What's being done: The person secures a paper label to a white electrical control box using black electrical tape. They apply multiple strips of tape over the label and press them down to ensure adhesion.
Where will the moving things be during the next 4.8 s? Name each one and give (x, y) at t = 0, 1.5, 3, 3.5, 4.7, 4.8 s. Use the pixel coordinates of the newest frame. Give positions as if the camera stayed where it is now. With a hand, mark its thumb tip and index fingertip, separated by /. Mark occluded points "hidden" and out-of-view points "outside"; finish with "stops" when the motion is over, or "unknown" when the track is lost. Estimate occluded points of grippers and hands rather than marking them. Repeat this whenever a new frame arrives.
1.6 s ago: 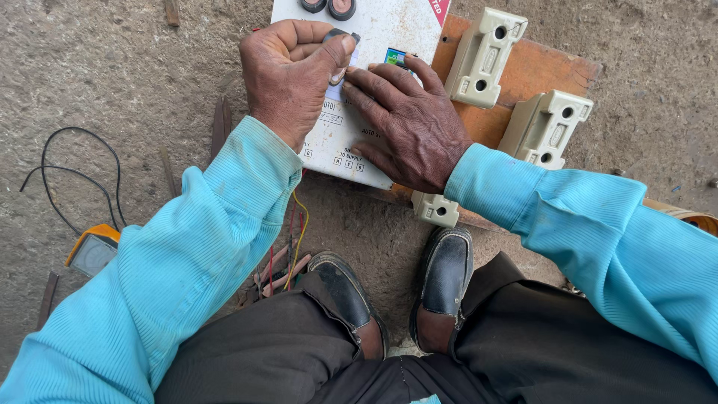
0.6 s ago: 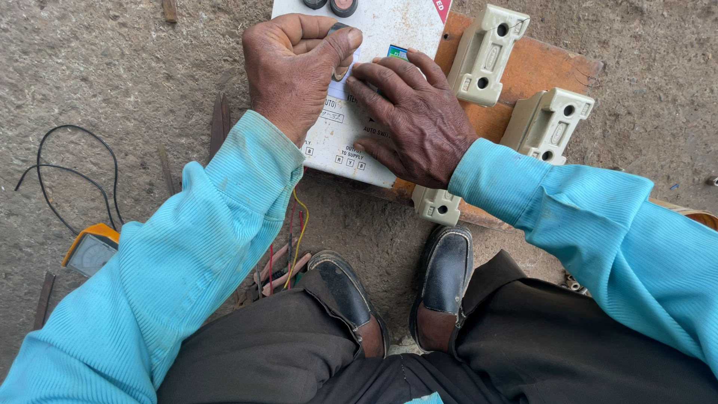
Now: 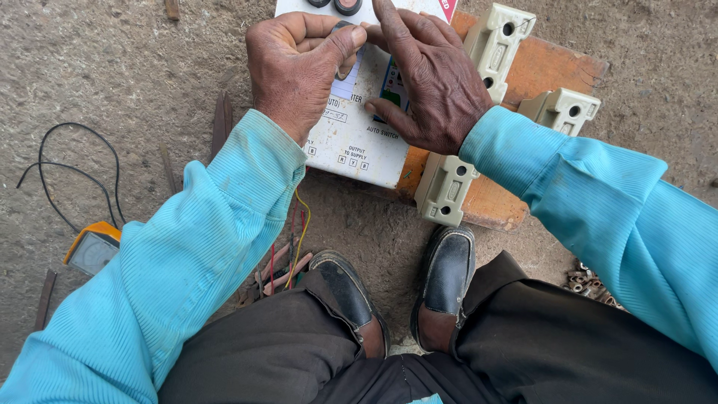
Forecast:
black electrical tape roll: (343, 49) (354, 53) (326, 113) (343, 121) (340, 97) (340, 97)
handwritten paper label: (343, 85) (343, 85) (343, 85) (343, 85) (325, 58) (325, 59)
left hand: (355, 35)/(347, 36) (361, 36)/(351, 54) (341, 123)/(312, 86) (356, 137)/(344, 113) (301, 77)/(304, 54) (299, 76)/(303, 57)
right hand: (372, 101)/outside (373, 51)/(370, 10) (373, 55)/(377, 29) stops

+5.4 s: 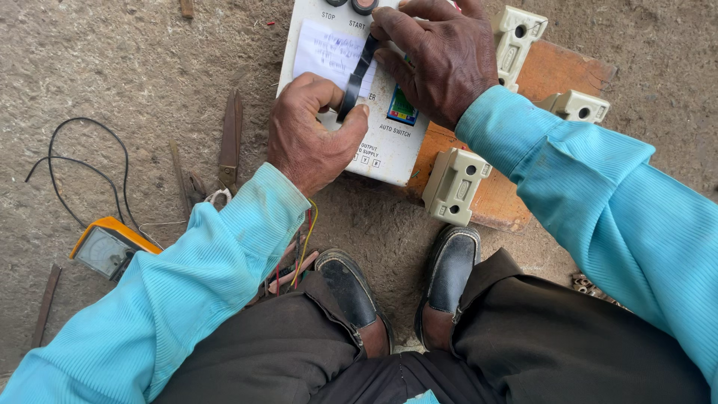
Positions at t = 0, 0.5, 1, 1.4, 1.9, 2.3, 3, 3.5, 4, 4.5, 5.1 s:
black electrical tape roll: (349, 100) (336, 100) (337, 101) (338, 100) (348, 104) (350, 107) (354, 112) (349, 102) (351, 94) (355, 74) (346, 71)
handwritten paper label: (333, 57) (328, 54) (329, 52) (333, 43) (327, 49) (326, 51) (326, 54) (327, 49) (329, 47) (329, 37) (330, 42)
left hand: (363, 110)/(344, 119) (347, 111)/(328, 120) (349, 113)/(337, 117) (349, 112)/(340, 118) (358, 118)/(345, 122) (361, 119)/(350, 123) (366, 124)/(347, 131) (363, 114)/(343, 118) (368, 107)/(351, 111) (344, 80)/(354, 101) (349, 71)/(363, 91)
right hand: (386, 52)/(386, 27) (387, 50)/(385, 28) (377, 79)/(383, 24) (374, 81)/(383, 16) (378, 78)/(382, 16) (378, 80)/(382, 23) (379, 80)/(376, 35) (379, 77)/(380, 32) (378, 81)/(382, 32) (382, 77)/(384, 28) (378, 73)/(385, 27)

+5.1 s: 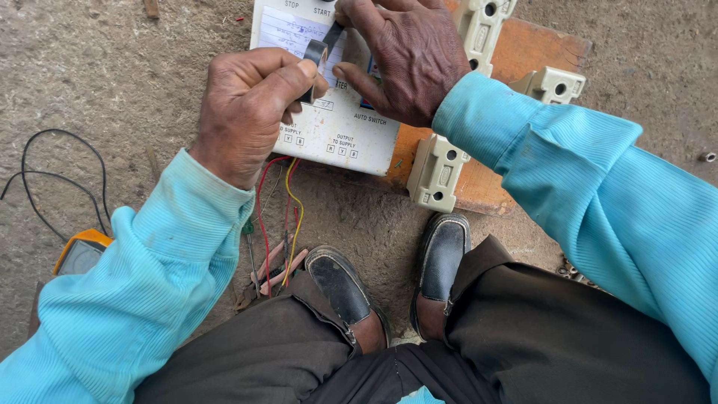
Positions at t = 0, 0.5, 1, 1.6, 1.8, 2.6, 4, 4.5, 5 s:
black electrical tape roll: (313, 65) (316, 98) (311, 107) (317, 106) (318, 102) (318, 94) (318, 93) (319, 97) (322, 102)
handwritten paper label: (295, 35) (303, 47) (301, 47) (301, 45) (302, 43) (299, 41) stops
left hand: (313, 65)/(330, 86) (321, 76)/(325, 100) (315, 82)/(328, 100) (323, 94)/(337, 104) (322, 81)/(334, 100) (328, 74)/(334, 87) (321, 72)/(332, 88) (323, 72)/(331, 99) (327, 75)/(335, 105)

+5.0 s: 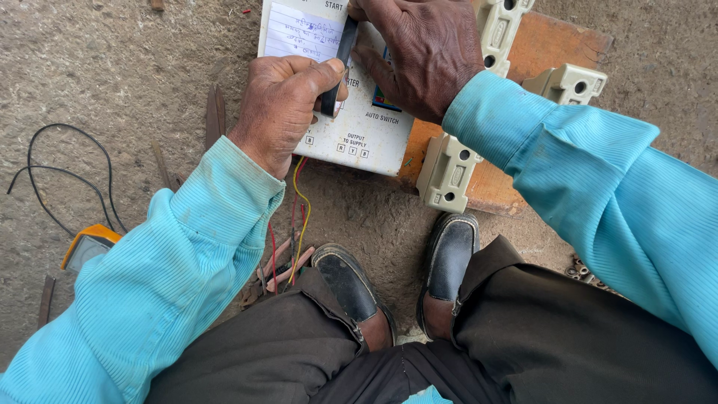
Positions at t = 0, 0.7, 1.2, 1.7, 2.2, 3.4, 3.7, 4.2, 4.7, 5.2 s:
black electrical tape roll: (331, 95) (334, 103) (334, 106) (335, 107) (336, 106) (331, 114) (337, 112) (331, 127) stops
left hand: (337, 68)/(344, 99) (343, 76)/(342, 112) (344, 77)/(343, 113) (345, 76)/(344, 112) (340, 81)/(342, 122) (338, 85)/(347, 117) (347, 82)/(348, 108) (339, 99)/(339, 124) (334, 86)/(343, 118) (332, 84)/(342, 114)
right hand: (365, 51)/(365, 14) (368, 52)/(370, 17) (370, 51)/(365, 16) (378, 60)/(371, 39) (379, 64)/(372, 34) (383, 94)/(356, 58) (385, 93)/(354, 60) (387, 87)/(349, 59) (385, 89)/(349, 62) (394, 89)/(352, 65)

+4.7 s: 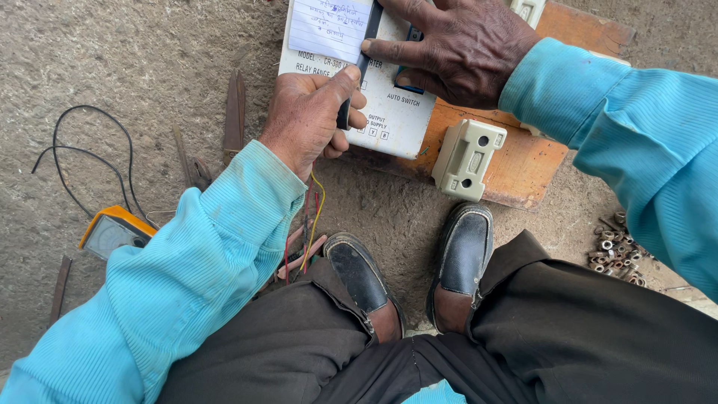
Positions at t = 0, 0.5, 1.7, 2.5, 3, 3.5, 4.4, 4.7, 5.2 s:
left hand: (350, 69)/(358, 103) (349, 67)/(358, 100) (352, 65)/(360, 102) (351, 66)/(361, 102) (360, 85)/(363, 105) (359, 87)/(362, 105) (359, 86)/(362, 104) (356, 87)/(359, 103) (345, 92)/(352, 98)
right hand: (401, 76)/(365, 48) (409, 76)/(369, 51) (411, 71)/(354, 70) (411, 80)/(353, 66) (403, 79)/(352, 66) (408, 86)/(362, 62) (405, 90)/(358, 63) (406, 85)/(358, 61) (398, 88)/(349, 64)

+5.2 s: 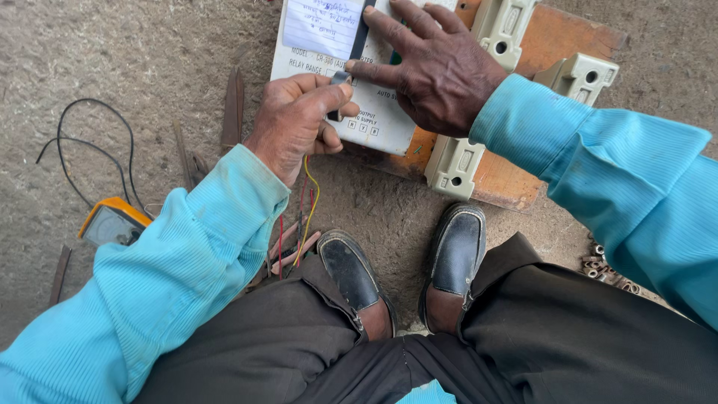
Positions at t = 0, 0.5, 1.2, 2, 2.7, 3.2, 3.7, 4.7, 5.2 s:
black electrical tape roll: (339, 97) (350, 96) (350, 96) (350, 96) (348, 84) (350, 87) (394, 134) (396, 132) (404, 135)
large scissors with white-wrapped handles: (232, 123) (232, 123) (233, 149) (203, 133) (239, 76) (264, 68) (238, 168) (258, 203) (249, 192)
left hand: (342, 90)/(349, 98) (209, 172)/(213, 175) (242, 191)/(229, 184) (178, 176)/(172, 167) (193, 98)/(191, 68) (212, 78)/(211, 65) (225, 199)/(222, 179) (270, 238)/(259, 227) (266, 223)/(254, 210)
right hand: (396, 90)/(349, 65) (400, 88)/(357, 76) (400, 90)/(347, 73) (377, 97)/(359, 42) (345, 68)/(332, 57) (352, 74)/(335, 58) (392, 121)/(374, 104) (398, 119)/(386, 111) (388, 144)/(392, 122)

